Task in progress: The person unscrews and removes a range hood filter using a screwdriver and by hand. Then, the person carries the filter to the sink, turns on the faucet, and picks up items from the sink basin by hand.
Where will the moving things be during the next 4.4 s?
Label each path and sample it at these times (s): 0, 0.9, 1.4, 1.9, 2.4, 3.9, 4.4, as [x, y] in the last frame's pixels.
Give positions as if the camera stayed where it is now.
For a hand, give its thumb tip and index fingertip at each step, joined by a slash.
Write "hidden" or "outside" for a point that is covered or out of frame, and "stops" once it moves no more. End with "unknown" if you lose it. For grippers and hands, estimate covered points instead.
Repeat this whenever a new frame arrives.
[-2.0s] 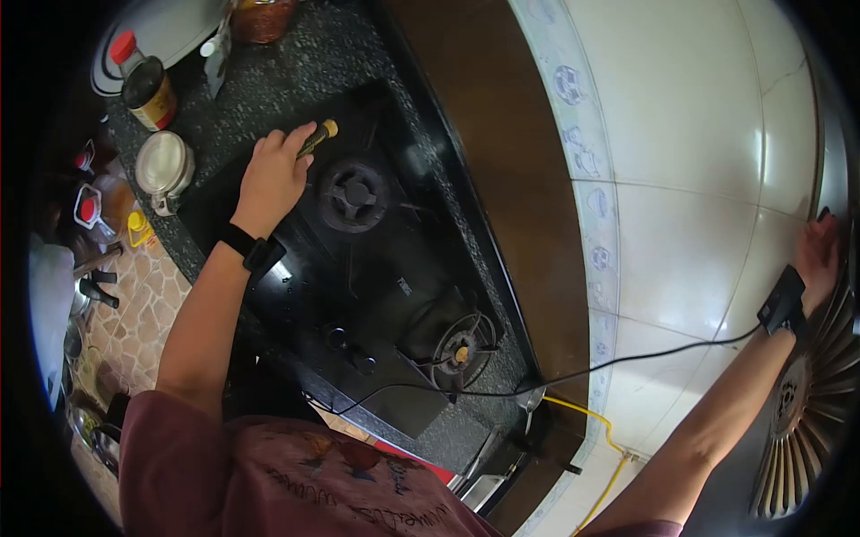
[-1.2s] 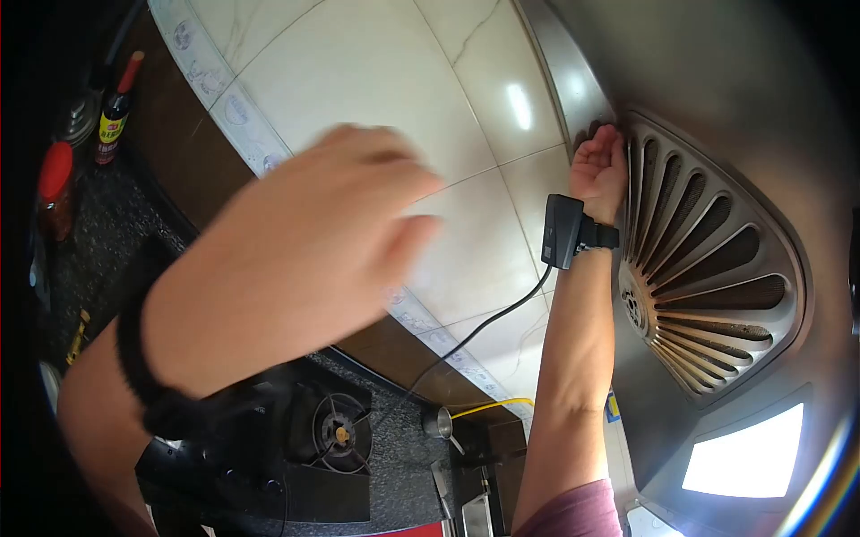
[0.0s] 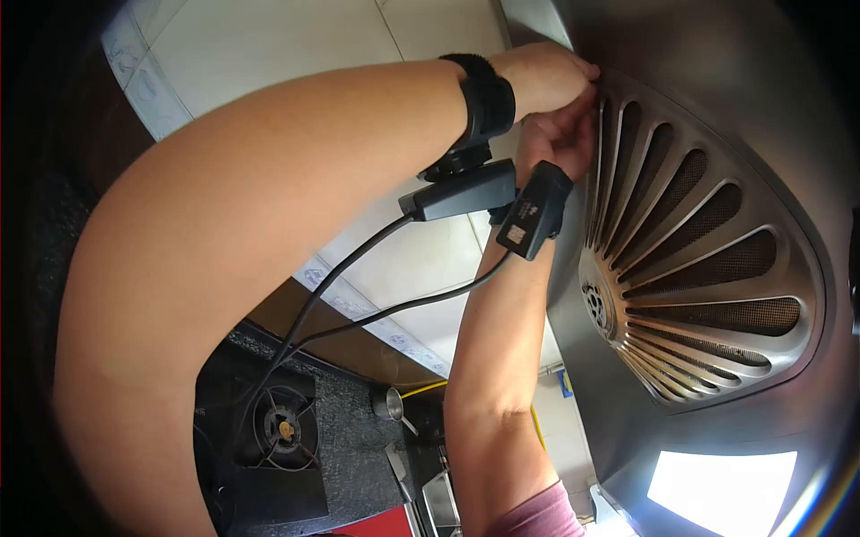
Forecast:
left hand: [586, 83]/[591, 74] [592, 72]/[582, 70] [606, 79]/[591, 77] [607, 71]/[596, 74] [593, 82]/[588, 81] unknown
right hand: [588, 115]/[591, 94] [582, 110]/[588, 101] [603, 119]/[599, 98] stops

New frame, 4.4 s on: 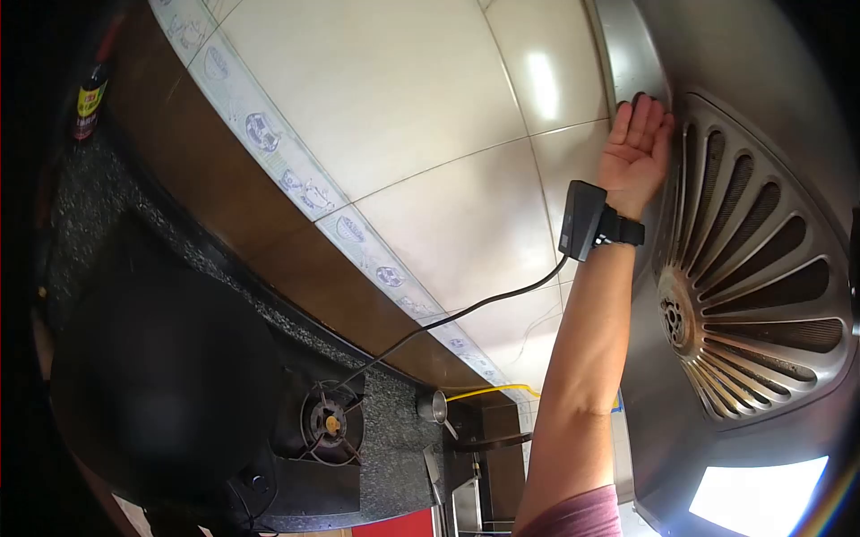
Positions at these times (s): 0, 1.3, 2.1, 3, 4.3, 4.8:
right hand: [669, 127]/[665, 110] [655, 101]/[640, 86] [653, 102]/[644, 90] [664, 108]/[640, 88] [656, 104]/[640, 89] [654, 100]/[643, 90]

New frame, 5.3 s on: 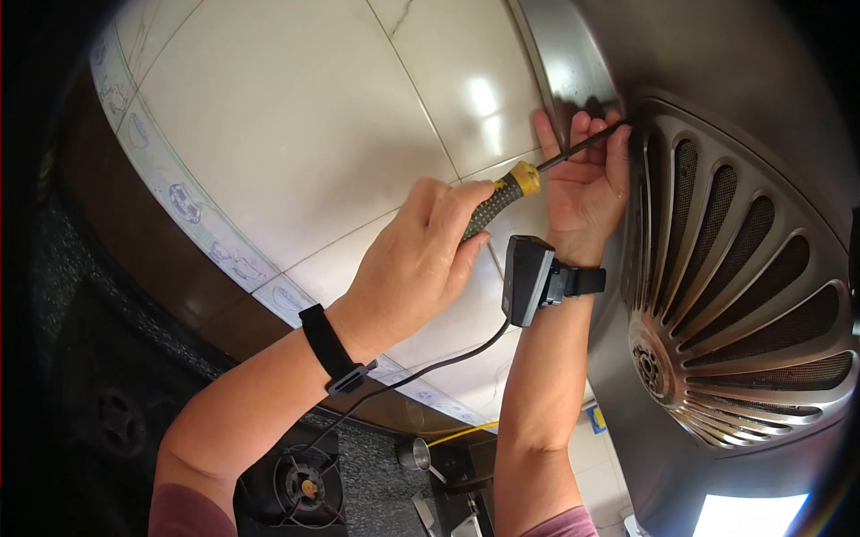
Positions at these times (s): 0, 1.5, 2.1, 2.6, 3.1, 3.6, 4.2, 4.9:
yellow and dark green screwdriver: [520, 180] [547, 169] [539, 176] [527, 211] [300, 221] [161, 300] [92, 340] [72, 371]
left hand: [472, 234]/[482, 187] [523, 200]/[499, 188] [514, 215]/[494, 202] [480, 183]/[501, 222] [248, 215]/[281, 261] [114, 291]/[165, 339] [72, 345]/[92, 349] unknown
right hand: [629, 129]/[615, 118] [632, 182]/[639, 154] [645, 208]/[646, 154] [647, 210]/[648, 160] [639, 129]/[630, 116] [645, 115]/[625, 96] [619, 101]/[603, 87] [632, 122]/[616, 107]

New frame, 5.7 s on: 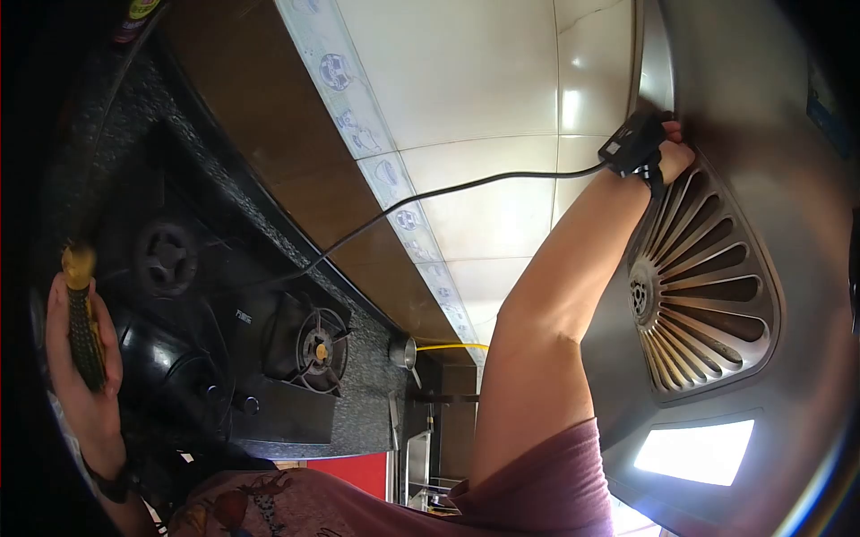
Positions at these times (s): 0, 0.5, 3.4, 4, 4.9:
yellow and dark green screwdriver: [78, 268] [52, 221] [68, 227] stops
square metal range hood filter: [693, 282] [693, 282] [693, 282] [693, 282] [654, 250]
right hand: [689, 162]/[683, 137] [656, 146]/[646, 133] unknown

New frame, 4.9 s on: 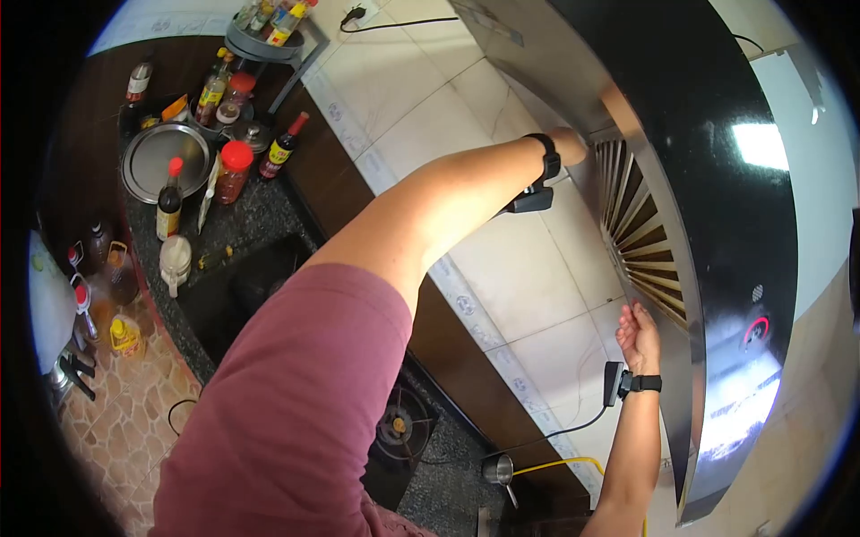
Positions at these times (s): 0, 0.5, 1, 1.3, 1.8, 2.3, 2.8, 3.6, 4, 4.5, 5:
square metal range hood filter: [638, 235] [635, 238] hidden hidden hidden hidden hidden outside outside outside outside
left hand: [578, 149]/[576, 149] [599, 146]/[596, 144] [591, 151]/[588, 150] [584, 152]/[581, 151] [575, 153]/[573, 154] [555, 144]/[554, 147] [500, 159]/[505, 163] [532, 450]/[537, 449] outside [544, 536]/[543, 536] [520, 469]/[517, 482]
right hand: [641, 304]/[636, 299] [649, 298]/[644, 295] [648, 311]/[631, 306] [644, 322]/[625, 316] [630, 338]/[607, 329] [622, 319]/[596, 304] [609, 330]/[581, 301] outside outside outside outside

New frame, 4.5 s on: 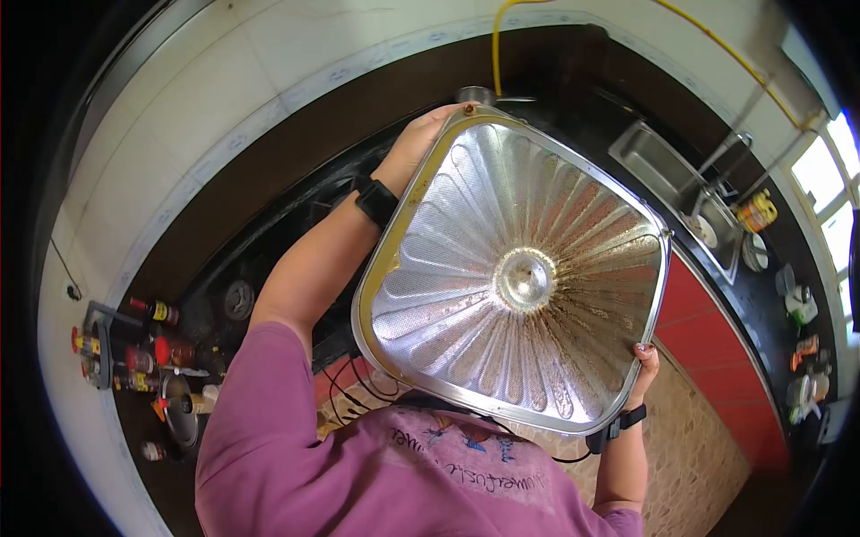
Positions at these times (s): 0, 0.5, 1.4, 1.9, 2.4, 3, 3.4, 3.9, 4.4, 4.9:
square metal range hood filter: [520, 275] [435, 260] [346, 321] [350, 265] [367, 254] [374, 257] [375, 245] [382, 247] [391, 248] [393, 248]
left hand: [460, 107]/[478, 106] [331, 129]/[360, 129] [224, 245]/[237, 247] [248, 179]/[257, 177] [300, 152]/[307, 156] [318, 141]/[322, 146] [345, 130]/[348, 133] [340, 137]/[350, 137] [334, 156]/[343, 158] [321, 153]/[334, 156]
right hand: [635, 343]/[630, 343] [572, 293]/[572, 297] [490, 271]/[485, 273] [481, 224]/[479, 220] [476, 250]/[489, 235] [505, 263]/[499, 260] [504, 268]/[500, 267] [525, 269]/[524, 276] [532, 265]/[530, 266] [543, 264]/[541, 264]

